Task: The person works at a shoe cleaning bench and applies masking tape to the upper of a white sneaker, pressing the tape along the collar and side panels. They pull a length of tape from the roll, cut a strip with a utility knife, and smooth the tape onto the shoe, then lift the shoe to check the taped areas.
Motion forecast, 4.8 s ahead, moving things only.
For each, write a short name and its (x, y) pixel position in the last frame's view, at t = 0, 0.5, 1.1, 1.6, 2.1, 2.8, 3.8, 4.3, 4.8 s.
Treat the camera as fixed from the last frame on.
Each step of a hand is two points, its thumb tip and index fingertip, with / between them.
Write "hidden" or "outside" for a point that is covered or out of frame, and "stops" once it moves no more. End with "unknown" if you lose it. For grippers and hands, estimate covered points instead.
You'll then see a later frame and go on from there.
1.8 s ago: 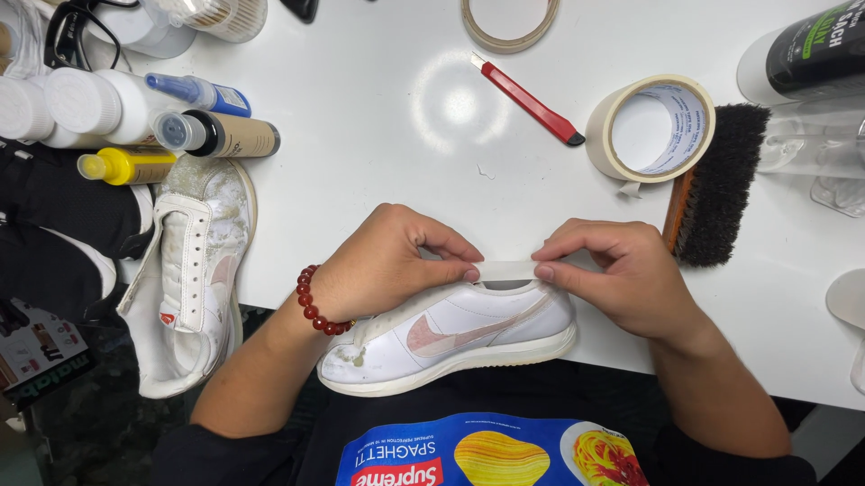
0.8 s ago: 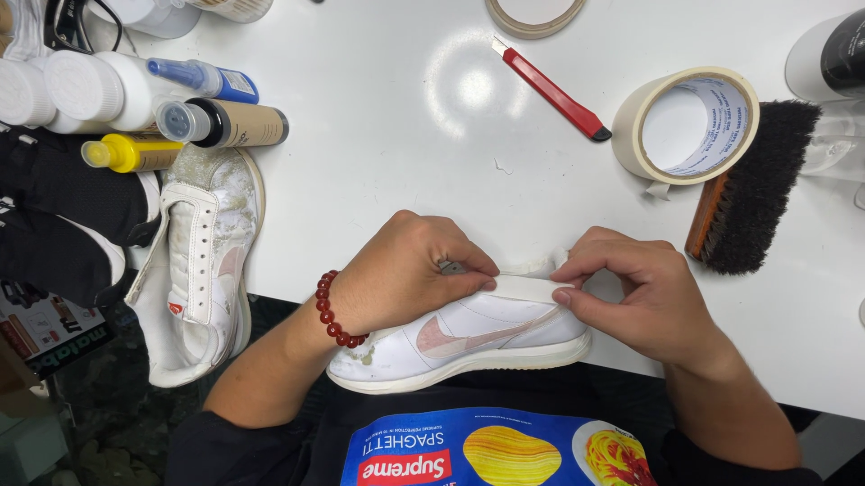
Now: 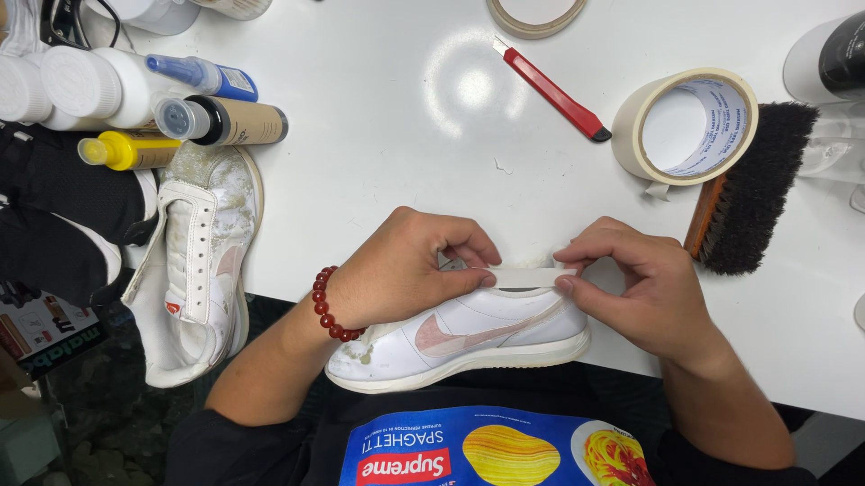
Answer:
strip of masking tape: (526, 277) (525, 280) (527, 279) (517, 284) (496, 287) (487, 292) (501, 284) stops
left hand: (489, 281)/(491, 268) (485, 280)/(493, 271) (504, 282)/(498, 269) (481, 279)/(491, 272) (473, 286)/(484, 275) (473, 277)/(471, 270) (476, 284)/(476, 276) (473, 282)/(480, 274) (469, 281)/(481, 272)
right hand: (562, 288)/(558, 259) (563, 288)/(556, 258) (556, 284)/(543, 267) (556, 281)/(562, 270) (510, 288)/(486, 270) (498, 293)/(501, 292) (516, 287)/(500, 274) (535, 287)/(517, 276) (536, 290)/(517, 284)

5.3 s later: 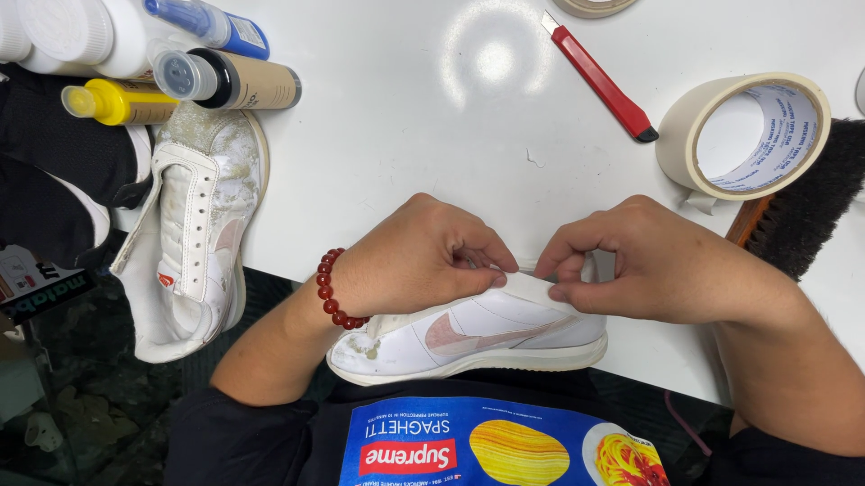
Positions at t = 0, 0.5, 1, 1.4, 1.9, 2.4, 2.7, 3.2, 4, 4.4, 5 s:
strip of masking tape: (530, 288) (531, 291) (531, 290) (531, 289) (529, 289) (526, 289) (528, 291) (526, 295) (535, 295) (527, 304) (523, 308)
left hand: (499, 279)/(509, 269) (500, 281)/(514, 271) (501, 283)/(514, 273) (503, 279)/(513, 271) (499, 282)/(509, 272) (501, 282)/(513, 261) (495, 286)/(495, 281) (491, 291)/(497, 281) (495, 283)/(490, 283) (483, 303)/(479, 294) (473, 306)/(471, 298)
right hand: (556, 299)/(536, 279) (562, 303)/(541, 284) (560, 306)/(539, 283) (560, 305)/(540, 283) (560, 307)/(537, 284) (557, 312)/(533, 284) (558, 313)/(534, 284) (561, 310)/(535, 283) (557, 313)/(543, 277) (556, 317)/(560, 288) (550, 311)/(541, 305)

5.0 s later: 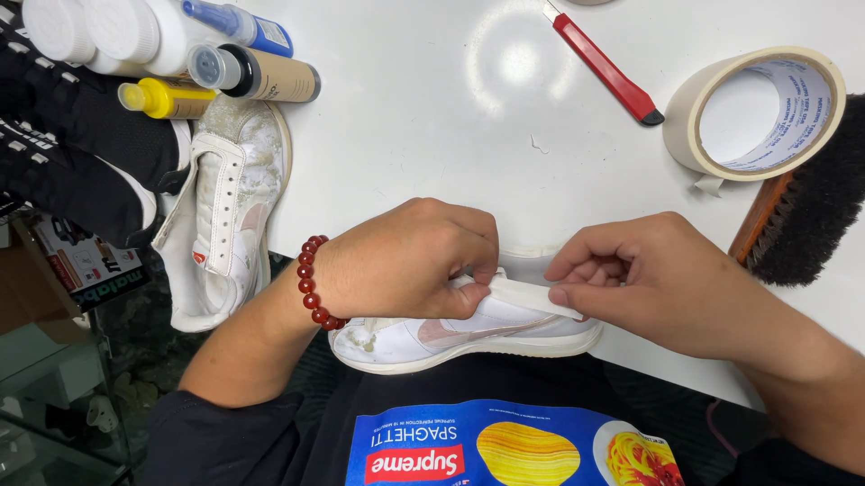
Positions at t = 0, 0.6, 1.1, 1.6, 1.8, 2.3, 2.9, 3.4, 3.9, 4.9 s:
strip of masking tape: (530, 294) (530, 284) (521, 283) (519, 284) (520, 285) (523, 284) (525, 286) (528, 286) (523, 291) (517, 281)
right hand: (558, 298)/(550, 293) (564, 315)/(547, 279) (565, 310)/(560, 295) (574, 325)/(561, 295) (582, 327)/(572, 298) (587, 328)/(575, 293) (589, 333)/(576, 296) (596, 333)/(578, 302) (590, 336)/(564, 293) (572, 309)/(564, 285)

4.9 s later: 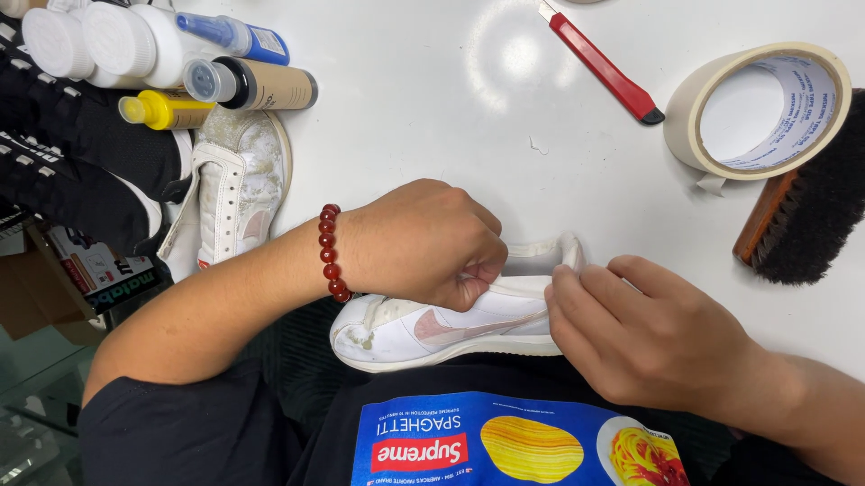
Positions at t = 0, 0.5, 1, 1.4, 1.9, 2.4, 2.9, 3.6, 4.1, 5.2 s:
strip of masking tape: (522, 286) (525, 289) (529, 297) (530, 296) (528, 295) (531, 300) (532, 302) (536, 303) (541, 306) (553, 316)
left hand: (473, 282)/(468, 281) (480, 283)/(475, 283) (485, 294)/(488, 291) (486, 288)/(482, 288) (478, 293)/(479, 290) (485, 297)/(484, 291) (491, 299)/(492, 294) (488, 297)/(488, 295) (501, 316)/(493, 297) (511, 311)/(512, 305)
right hand: (578, 315)/(569, 290) (588, 325)/(569, 293) (589, 337)/(573, 304) (589, 335)/(570, 302) (590, 333)/(568, 299) (588, 339)/(572, 305) (589, 344)/(573, 308) (593, 343)/(577, 309) (603, 345)/(583, 304) (621, 348)/(598, 313)

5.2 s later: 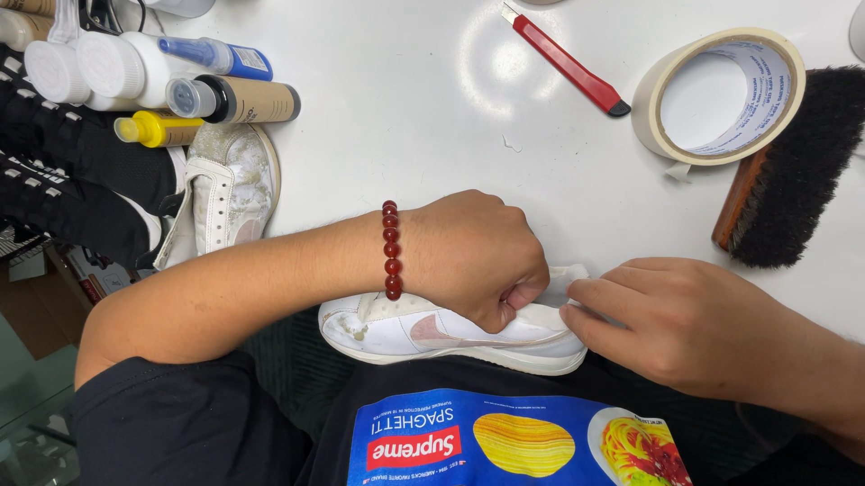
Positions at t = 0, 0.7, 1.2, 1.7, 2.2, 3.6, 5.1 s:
strip of masking tape: (539, 316) (535, 313) (536, 311) (533, 303) (532, 296) (498, 294) (522, 307)
left hand: (498, 312)/(498, 306) (493, 310)/(491, 308) (498, 310)/(496, 301) (478, 335)/(495, 310) (487, 326)/(505, 309) (494, 281)/(490, 277) (502, 304)/(498, 295)
right hand: (609, 345)/(584, 311) (592, 344)/(564, 316) (596, 341)/(572, 314) (598, 335)/(568, 305) (594, 322)/(572, 299) (513, 302)/(517, 294) (553, 313)/(539, 312)

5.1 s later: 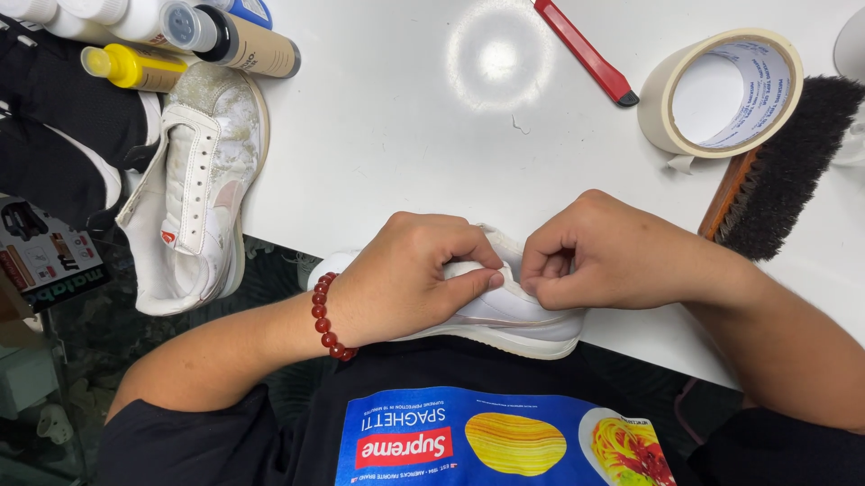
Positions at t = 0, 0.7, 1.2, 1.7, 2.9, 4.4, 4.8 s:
right hand: (542, 293)/(528, 292) (526, 297)/(522, 284) (523, 301)/(521, 276) (544, 307)/(536, 272) (556, 305)/(541, 277) (540, 293)/(522, 268) (540, 286)/(521, 262)

